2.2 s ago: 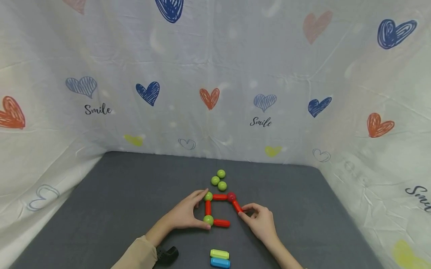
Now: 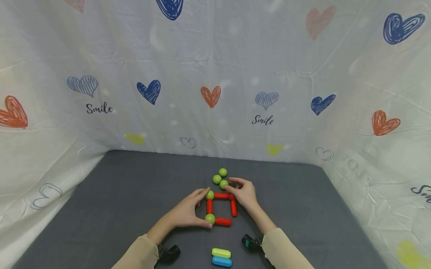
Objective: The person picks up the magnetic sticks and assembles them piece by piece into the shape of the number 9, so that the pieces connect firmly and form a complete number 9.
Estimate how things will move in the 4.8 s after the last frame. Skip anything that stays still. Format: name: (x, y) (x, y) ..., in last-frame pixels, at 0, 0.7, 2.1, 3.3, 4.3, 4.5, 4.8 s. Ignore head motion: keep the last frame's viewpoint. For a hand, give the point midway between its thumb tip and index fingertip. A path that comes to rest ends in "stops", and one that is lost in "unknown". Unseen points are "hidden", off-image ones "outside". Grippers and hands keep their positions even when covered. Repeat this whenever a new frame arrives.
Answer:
green magnetic ball: (224, 185) (226, 184) (238, 220) stops
left hand: (211, 205) (211, 206) (210, 205) (212, 204) (219, 224) stops
right hand: (225, 183) (224, 183) (237, 222) stops

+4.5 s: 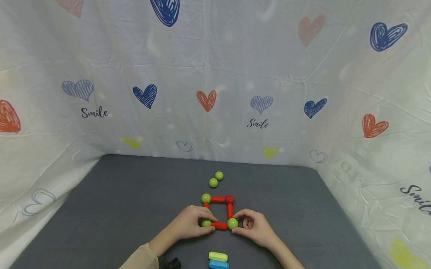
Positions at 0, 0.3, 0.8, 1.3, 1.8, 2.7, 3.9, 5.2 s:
left hand: (216, 227) (215, 226) (215, 225) (215, 222) (207, 207) stops
right hand: (231, 225) (231, 225) (230, 225) (230, 226) (230, 225) (228, 198) (227, 198) (228, 210)

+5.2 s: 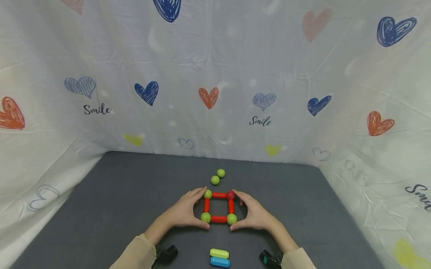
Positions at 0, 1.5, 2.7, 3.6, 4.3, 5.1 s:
yellow-green magnetic stick: (220, 253) (220, 253) (219, 253) (221, 246) (242, 218) (240, 224)
right hand: (229, 208) (234, 195) (223, 256) (225, 246) (245, 222) (242, 226)

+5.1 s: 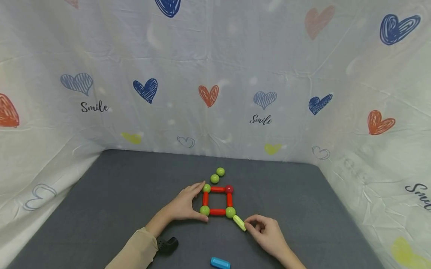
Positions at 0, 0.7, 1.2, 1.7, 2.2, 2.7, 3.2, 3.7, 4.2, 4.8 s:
green magnetic ball: (220, 172) (220, 172) (220, 172) (220, 172) (220, 172) (220, 172) (222, 171) (234, 188) (243, 228) (238, 242)
right hand: (242, 225) (235, 231) (236, 210) (230, 193) (226, 172) (219, 170) (220, 170) (233, 188) (241, 228) (236, 242)

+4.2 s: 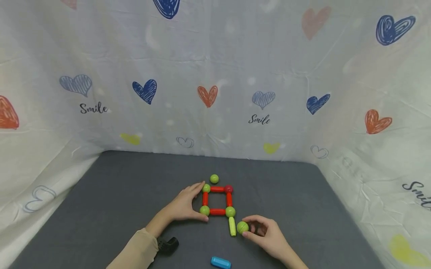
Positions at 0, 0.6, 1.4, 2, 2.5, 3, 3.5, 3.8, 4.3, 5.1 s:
green magnetic ball: (242, 227) (238, 241) (237, 241) (237, 241) (237, 241) (236, 241) (237, 241) (236, 241) (232, 240) (232, 241)
right hand: (241, 228) (236, 242) (236, 241) (236, 242) (236, 241) (235, 242) (236, 242) (235, 242) (231, 242) (236, 212)

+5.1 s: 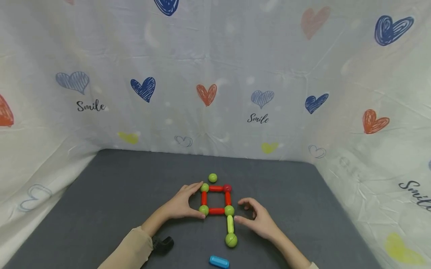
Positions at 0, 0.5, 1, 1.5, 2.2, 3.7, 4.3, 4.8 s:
blue magnetic stick: (219, 262) (219, 262) (219, 262) (219, 262) (219, 261) (217, 241) stops
left hand: (203, 199) (203, 199) (203, 197) (207, 209) (218, 261) (216, 245) (211, 210) (208, 175)
right hand: (234, 211) (228, 198) unknown

